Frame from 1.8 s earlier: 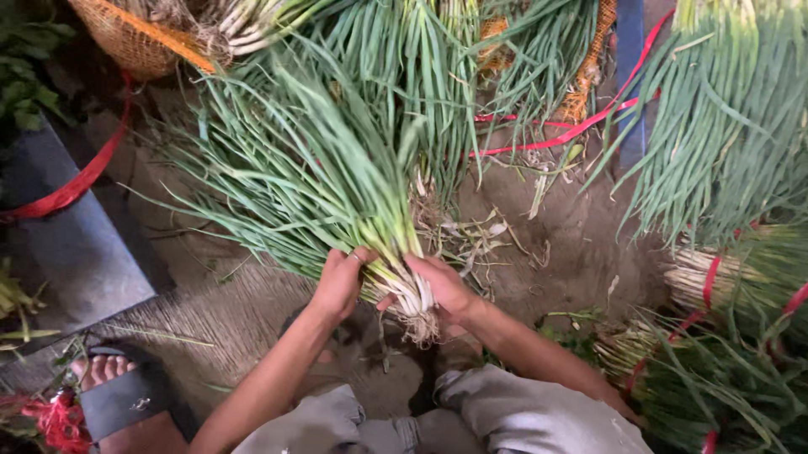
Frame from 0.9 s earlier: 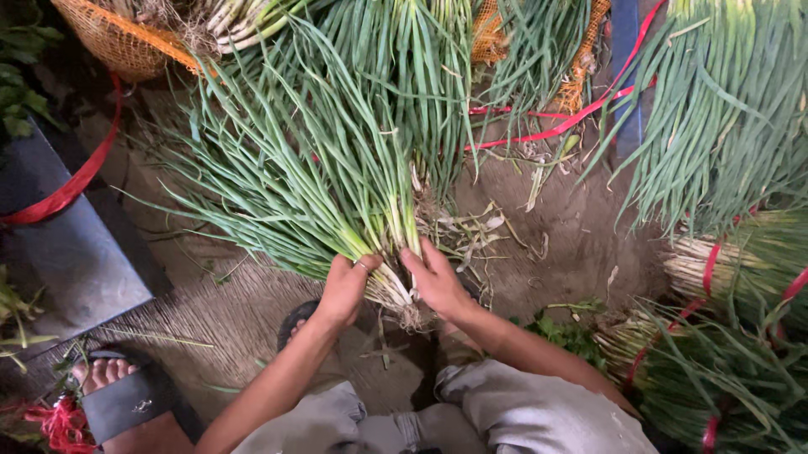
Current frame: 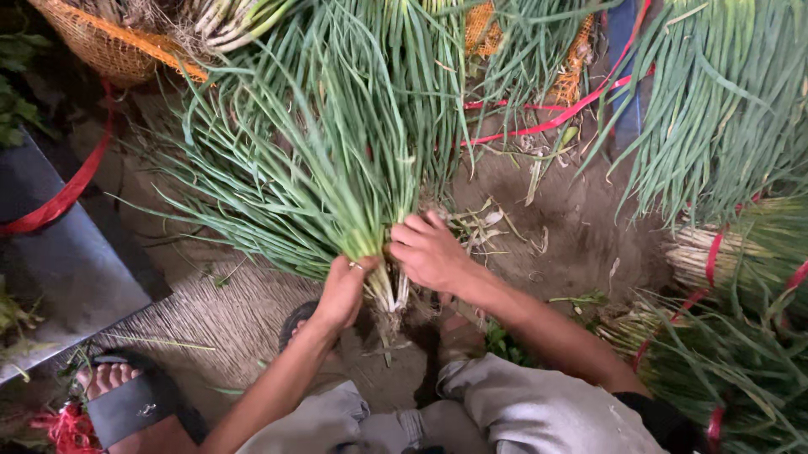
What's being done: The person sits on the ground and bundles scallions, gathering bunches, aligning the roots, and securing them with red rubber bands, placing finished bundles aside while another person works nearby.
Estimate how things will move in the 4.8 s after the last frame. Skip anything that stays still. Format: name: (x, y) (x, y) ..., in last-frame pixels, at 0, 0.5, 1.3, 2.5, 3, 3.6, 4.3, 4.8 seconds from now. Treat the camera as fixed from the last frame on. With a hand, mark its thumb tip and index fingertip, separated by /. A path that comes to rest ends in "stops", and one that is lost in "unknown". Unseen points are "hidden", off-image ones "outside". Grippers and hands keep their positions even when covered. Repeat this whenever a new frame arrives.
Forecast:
large bunch of scallions: (347, 177) (330, 187) (319, 186) (323, 169) (325, 167) (315, 160) (315, 167) (313, 160)
left hand: (374, 260)/(381, 247) (340, 256)/(355, 251) (332, 260)/(343, 254) (332, 227)/(356, 220) (326, 229)/(352, 216) (319, 229)/(341, 217) stops
right hand: (395, 260)/(391, 250) (433, 352)/(435, 351) (350, 261)/(348, 255) (366, 299)/(367, 293) (354, 288)/(352, 246) (370, 283)/(371, 277) (399, 267)/(395, 255) (358, 293)/(359, 288)

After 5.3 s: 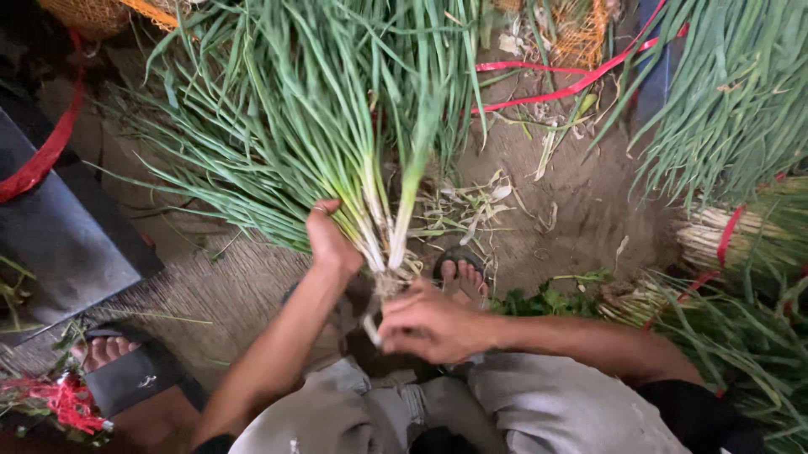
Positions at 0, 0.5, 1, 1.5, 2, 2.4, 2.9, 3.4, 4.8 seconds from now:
large bunch of scallions: (338, 126) (302, 150) (313, 144) (363, 134) (358, 139) (358, 146) (345, 139) (384, 139) (370, 140)
left hand: (337, 199)/(360, 186) (299, 187)/(376, 178) (371, 227)/(376, 218) (372, 222)/(380, 219) (372, 232)/(383, 213) (374, 246)/(378, 221) (376, 235)/(368, 195) (391, 228)/(398, 208) (376, 204)/(397, 197)
right hand: (387, 347)/(389, 341) (427, 255)/(432, 248) (389, 281)/(404, 242) (408, 236)/(397, 225) (405, 247)/(397, 245) (402, 233)/(400, 208) (397, 220)/(400, 212) (375, 276)/(379, 268) (385, 274)/(389, 266)

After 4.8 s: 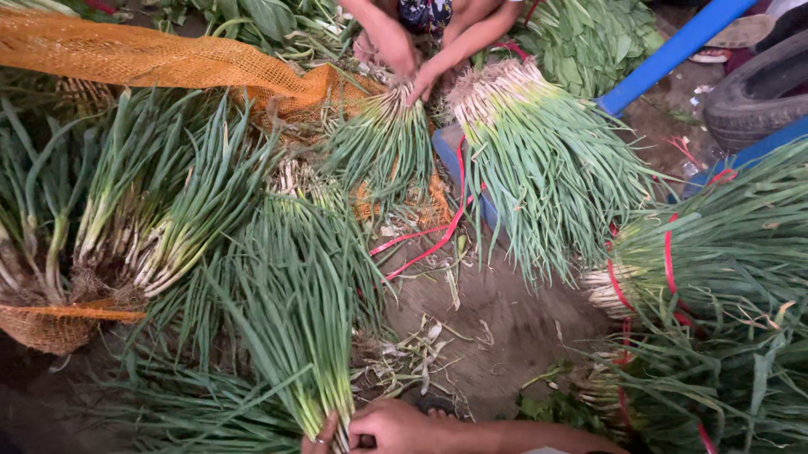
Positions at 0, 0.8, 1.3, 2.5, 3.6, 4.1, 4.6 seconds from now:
large bunch of scallions: (303, 340) (259, 358) (186, 436) (224, 431) (226, 453) stops
small bunch of scallions: (202, 214) (202, 214) (202, 214) (202, 214) (202, 214) (194, 200) (301, 248)
left hand: (331, 389)/(349, 375) (299, 396)/(328, 378) (64, 380)/(37, 365) (359, 429)/(346, 409) (281, 344)/(278, 329) (177, 279)/(136, 257) (309, 312)/(307, 307)
right hand: outside/(361, 446) outside/(338, 432) outside/(378, 424) outside/(343, 438) (273, 313)/(228, 288) (298, 328)/(268, 296) (302, 288)/(288, 299)

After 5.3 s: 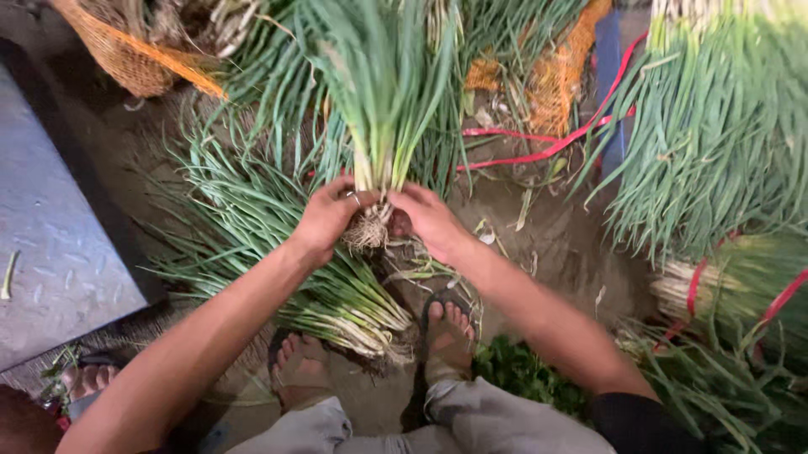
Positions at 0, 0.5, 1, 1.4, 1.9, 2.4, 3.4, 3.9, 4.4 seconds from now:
small bunch of scallions: (385, 101) (398, 111) (403, 107) (392, 103) (426, 127) (425, 114) (437, 135) (433, 152) (429, 152)
left hand: (370, 195)/(371, 187) (376, 199)/(371, 188) (371, 189)/(370, 185) (351, 185)/(356, 178) (368, 204)/(370, 191) (368, 201)/(361, 182) (378, 194)/(384, 185) (366, 205)/(378, 214) (379, 214)/(380, 213)
right hand: (390, 192)/(379, 188) (384, 211)/(378, 205) (391, 195)/(391, 192) (434, 257)/(431, 252) (416, 169)/(417, 142) (411, 163)/(413, 152) (436, 181)/(436, 160) (420, 205)/(423, 189) (414, 182)/(423, 160)

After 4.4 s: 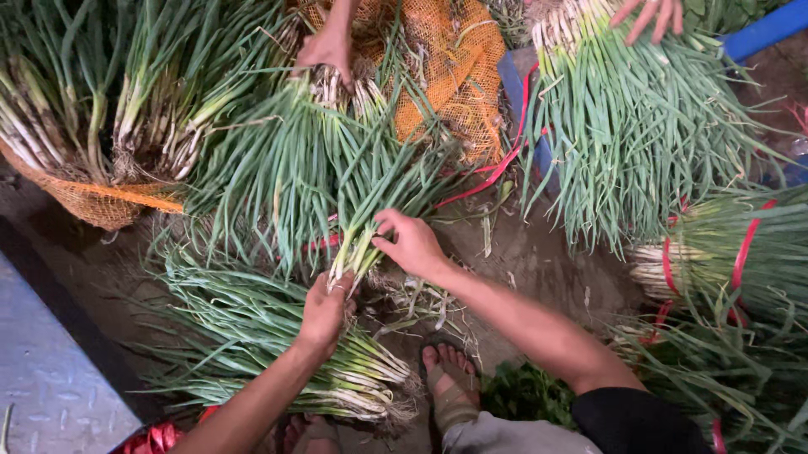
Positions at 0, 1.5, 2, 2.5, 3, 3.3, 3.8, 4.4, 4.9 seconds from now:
small bunch of scallions: (379, 208) (366, 182) (358, 181) (332, 198) (353, 197) (319, 160) (336, 173) (353, 202) (332, 219)
left hand: (349, 275)/(351, 274) (341, 272)/(318, 249) (333, 286)/(307, 261) (322, 272)/(313, 262) (329, 277)/(341, 277) (294, 228)/(297, 222) (349, 273)/(324, 250) (342, 284)/(348, 275) (319, 289)/(324, 283)
right hand: (369, 239)/(373, 217) (387, 251)/(375, 233) (369, 249)/(357, 239) (352, 340)/(352, 334) (355, 265)/(354, 270) (354, 382)/(355, 387) (359, 261)/(352, 243) (362, 283)/(360, 263) (368, 261)/(369, 250)

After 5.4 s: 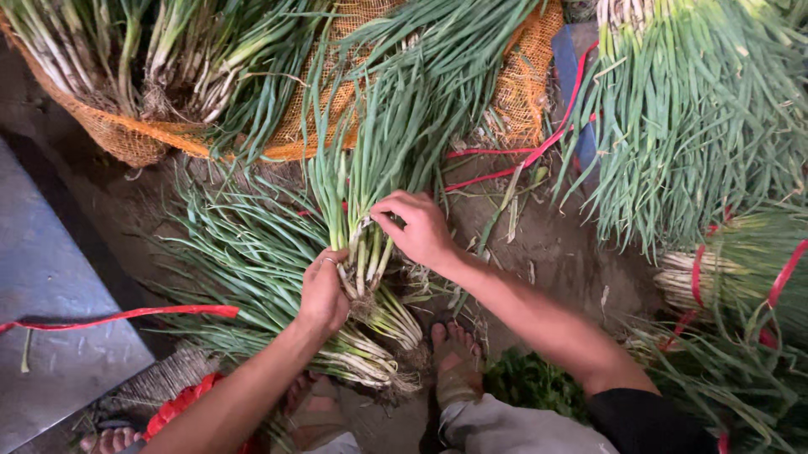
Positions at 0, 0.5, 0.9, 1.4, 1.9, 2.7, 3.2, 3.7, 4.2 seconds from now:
small bunch of scallions: (364, 183) (352, 181) (362, 179) (368, 180) (377, 177) (370, 178) (370, 179) (362, 169) (367, 162)
left hand: (341, 254)/(350, 247) (337, 247)/(344, 240) (349, 246)/(358, 235) (364, 260)/(363, 253) (362, 262)/(345, 243) (369, 253)/(373, 249) (350, 236)/(364, 233) (332, 228)/(346, 217) (359, 247)/(363, 245)
right hand: (374, 216)/(375, 210) (413, 333)/(409, 324) (383, 257)/(391, 244) (365, 251)/(377, 225) (376, 249)/(378, 231) (390, 216)/(405, 172) (367, 309)/(363, 306) (462, 278)/(445, 259) (363, 212)/(347, 229)

